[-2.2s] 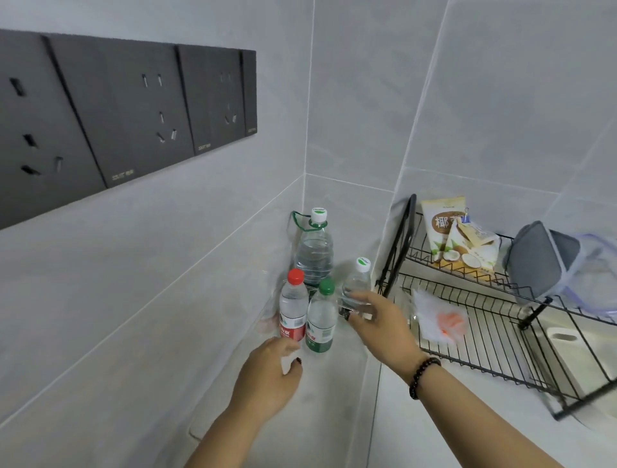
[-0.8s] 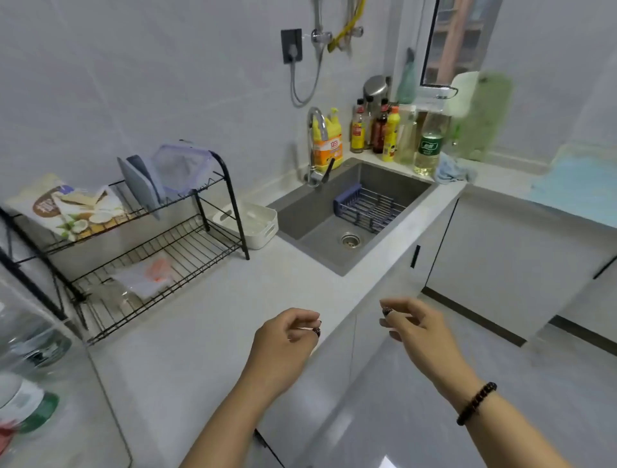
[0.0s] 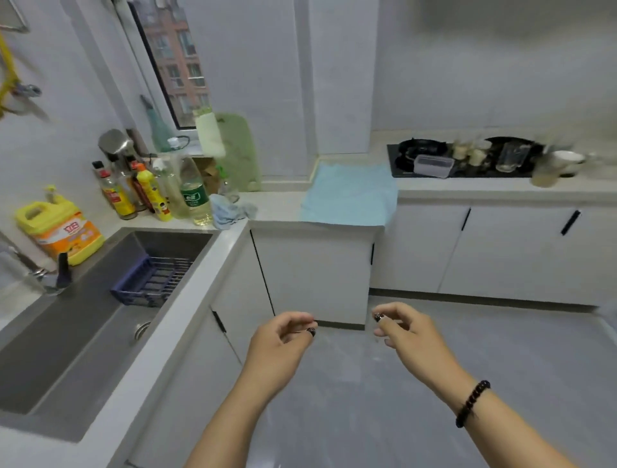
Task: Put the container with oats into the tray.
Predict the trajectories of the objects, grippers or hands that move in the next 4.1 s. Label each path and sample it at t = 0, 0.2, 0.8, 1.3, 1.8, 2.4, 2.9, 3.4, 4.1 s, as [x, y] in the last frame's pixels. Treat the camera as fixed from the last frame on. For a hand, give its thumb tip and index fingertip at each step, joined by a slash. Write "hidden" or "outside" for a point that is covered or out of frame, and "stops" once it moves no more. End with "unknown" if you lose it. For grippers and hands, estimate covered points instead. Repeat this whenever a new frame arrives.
left hand: [308, 336]/[317, 321] [363, 297]/[369, 286] [418, 218]/[426, 212] [466, 187]/[474, 182] [546, 153]/[553, 150] [566, 134]/[577, 128] [562, 127]/[569, 122] [552, 120]/[556, 117] [558, 125]/[557, 122]
right hand: [380, 318]/[369, 315] [425, 297]/[415, 289] [458, 218]/[455, 212] [504, 189]/[500, 182] [586, 155]/[583, 149] [600, 133]/[597, 130] [594, 126]/[591, 124] [579, 133]/[575, 127] [570, 142]/[559, 135]

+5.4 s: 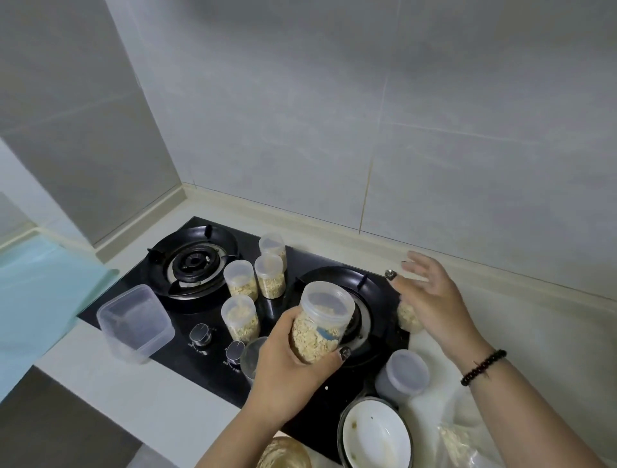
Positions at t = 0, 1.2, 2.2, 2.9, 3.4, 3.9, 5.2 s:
clear oat jar with blue mark: [319, 323] [302, 323] outside hidden hidden hidden hidden
clear lidded oat jar: [409, 315] [410, 294] outside hidden hidden hidden hidden
left hand: [342, 359]/[321, 317] [345, 355]/[316, 315] outside unknown
right hand: [388, 278]/[404, 252] [407, 295]/[422, 257] outside unknown

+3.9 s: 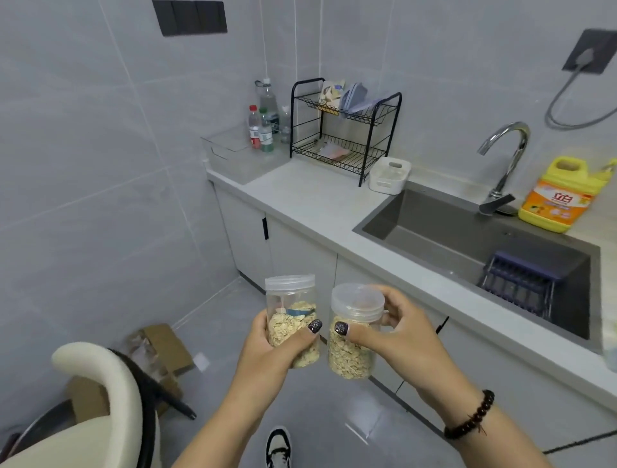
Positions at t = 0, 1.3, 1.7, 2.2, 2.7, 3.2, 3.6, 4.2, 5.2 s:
clear oat jar with blue mark: [292, 320] [227, 140] [236, 127] [236, 116] [244, 125] [259, 146] [264, 152] [269, 152] hidden
clear lidded oat jar: [354, 331] [263, 144] [268, 127] [261, 114] [268, 132] [272, 140] [271, 138] [268, 127] hidden
left hand: [321, 333]/[299, 308] [232, 138]/[230, 138] [243, 129]/[237, 124] [242, 116]/[237, 117] [245, 129]/[246, 124] [255, 152]/[260, 144] [258, 157]/[266, 151] [266, 157]/[271, 150] [296, 137]/[301, 132]
right hand: [341, 333]/[355, 294] [257, 134]/[273, 120] [262, 123]/[268, 113] [258, 113]/[268, 108] [263, 136]/[273, 128] [271, 143]/[280, 136] [274, 141]/[278, 134] [279, 130]/[276, 124] [308, 152]/[308, 145]

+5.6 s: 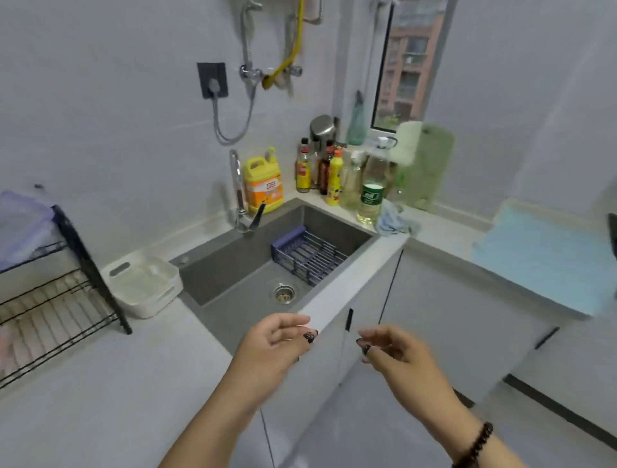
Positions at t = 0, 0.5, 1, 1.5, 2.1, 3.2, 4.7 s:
left hand: [311, 340]/[313, 322] [496, 350]/[502, 338] [575, 292]/[581, 288] outside outside outside outside
right hand: [367, 350]/[356, 338] [569, 396]/[557, 373] outside outside outside outside outside

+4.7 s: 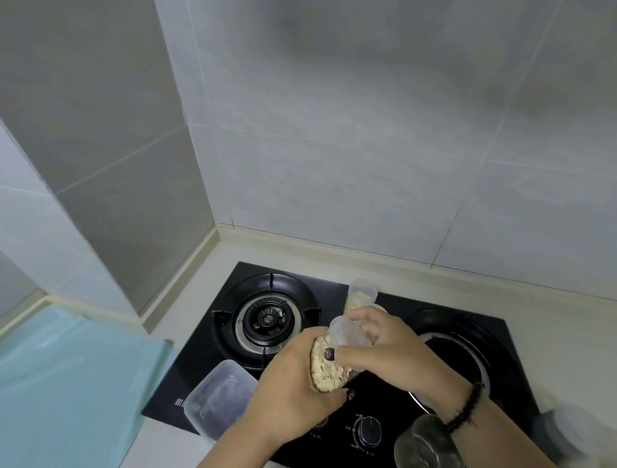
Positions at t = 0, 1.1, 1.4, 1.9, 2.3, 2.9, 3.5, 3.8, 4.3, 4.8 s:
clear lidded oat jar: [335, 357] [275, 366] [280, 372] [248, 416] outside hidden hidden hidden hidden hidden
clear lidded oat jar: [376, 311] [379, 323] [384, 322] [348, 374] [201, 447] hidden hidden hidden hidden hidden
left hand: [349, 394]/[343, 332] [309, 406]/[280, 360] [316, 399]/[289, 363] [265, 452]/[279, 398] outside unknown
right hand: [331, 357]/[337, 314] [373, 328]/[385, 307] [386, 322]/[395, 299] [363, 350]/[321, 351] [154, 439]/[111, 456] unknown

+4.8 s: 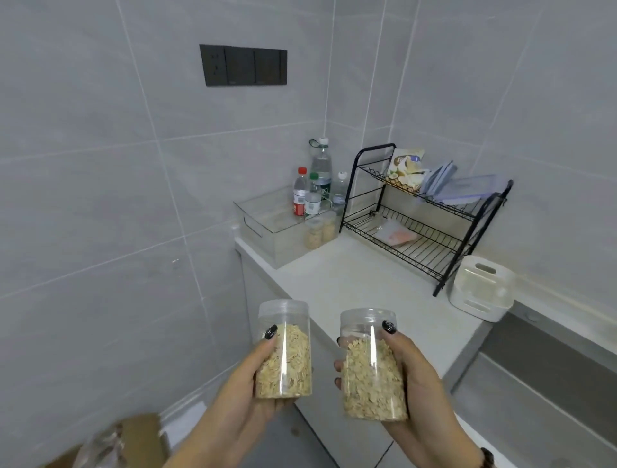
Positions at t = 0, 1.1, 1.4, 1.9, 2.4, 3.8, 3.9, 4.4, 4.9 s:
clear lidded oat jar: [283, 349] [263, 204] [268, 196] [285, 191] [291, 212] stops
clear lidded oat jar: [372, 365] [322, 213] [324, 206] [309, 215] [307, 231] [302, 228] stops
left hand: [278, 341]/[298, 336] [263, 193]/[269, 200] [270, 187]/[271, 192] [287, 197]/[284, 187] [289, 216]/[291, 209] [307, 203]/[311, 195] [312, 205]/[317, 197] [336, 216]/[340, 208] [329, 235]/[337, 230]
right hand: [375, 330]/[346, 336] [313, 176]/[307, 186] [315, 173]/[311, 176] [298, 184]/[311, 181] [292, 207]/[307, 201] [332, 204]/[332, 198] [337, 207]/[335, 201] [360, 224]/[358, 216] [352, 250]/[353, 243]

